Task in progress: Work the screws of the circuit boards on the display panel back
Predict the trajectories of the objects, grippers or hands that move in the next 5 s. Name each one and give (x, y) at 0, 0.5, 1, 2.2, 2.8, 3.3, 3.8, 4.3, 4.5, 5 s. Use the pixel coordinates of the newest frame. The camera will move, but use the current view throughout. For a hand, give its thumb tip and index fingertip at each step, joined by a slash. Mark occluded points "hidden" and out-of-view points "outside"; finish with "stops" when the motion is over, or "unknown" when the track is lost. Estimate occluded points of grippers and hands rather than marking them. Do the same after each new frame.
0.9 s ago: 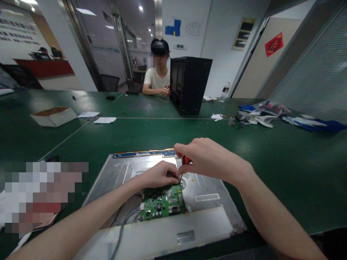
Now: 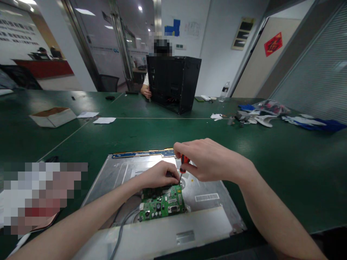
orange and black screwdriver: (184, 165) (183, 165) (183, 165) (184, 165) (184, 165) (184, 164) (179, 171) (182, 167) (182, 167) (180, 163)
left hand: (179, 184)/(180, 184) (178, 183)/(180, 184) (178, 183)/(180, 184) (178, 183)/(181, 183) (178, 183)/(180, 183) (179, 183)/(177, 184) (177, 182)/(179, 181) (179, 183)/(180, 183) (179, 184)/(179, 183) (182, 171)/(182, 144)
right hand: (185, 164)/(181, 160) (185, 165)/(181, 162) (186, 165)/(182, 161) (182, 166)/(183, 164) (182, 163)/(183, 162) (180, 170)/(182, 162) (171, 163)/(177, 170) (183, 170)/(179, 166) (179, 166)/(180, 165) (175, 162)/(181, 163)

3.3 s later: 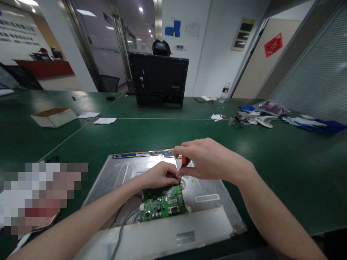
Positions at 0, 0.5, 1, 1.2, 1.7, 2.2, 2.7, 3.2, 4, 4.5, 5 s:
orange and black screwdriver: (184, 165) (180, 172) (182, 167) (182, 167) (181, 164) (182, 165) (184, 166) stops
left hand: (180, 184)/(178, 185) (178, 182)/(179, 182) (180, 184)/(180, 184) (180, 184)/(180, 183) (183, 172)/(183, 145) (190, 179)/(203, 167) (186, 177)/(203, 163) (167, 157)/(176, 154) (176, 183)/(178, 184) stops
right hand: (181, 170)/(182, 163) (171, 164)/(177, 170) (183, 171)/(179, 167) (180, 167)/(180, 166) (175, 163)/(181, 164) (173, 174)/(171, 166) (173, 168)/(175, 165) (187, 169)/(183, 165) (183, 164)/(182, 160) (180, 165)/(183, 161) (181, 166)/(182, 163)

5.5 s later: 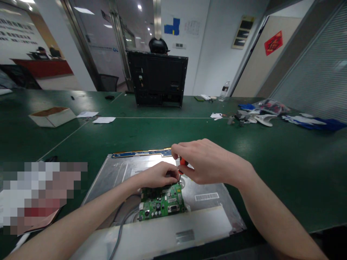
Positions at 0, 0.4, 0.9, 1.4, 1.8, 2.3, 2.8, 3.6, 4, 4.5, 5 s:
right hand: (181, 165)/(178, 161) (182, 167)/(176, 161) (183, 168)/(177, 162) (179, 166)/(179, 162) (178, 159)/(181, 159) (180, 169)/(176, 162) (178, 160)/(180, 160) (178, 164)/(185, 167) (180, 173)/(177, 169) (182, 169)/(176, 165) (179, 164)/(182, 164)

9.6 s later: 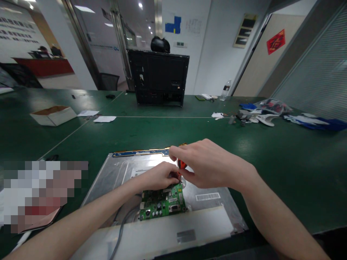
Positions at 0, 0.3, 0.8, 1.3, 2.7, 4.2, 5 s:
right hand: (182, 167)/(178, 163) (180, 164)/(183, 164) (179, 167)/(185, 166) (179, 168)/(184, 166) (180, 170)/(182, 166) (182, 164)/(180, 162) (182, 163)/(182, 161)

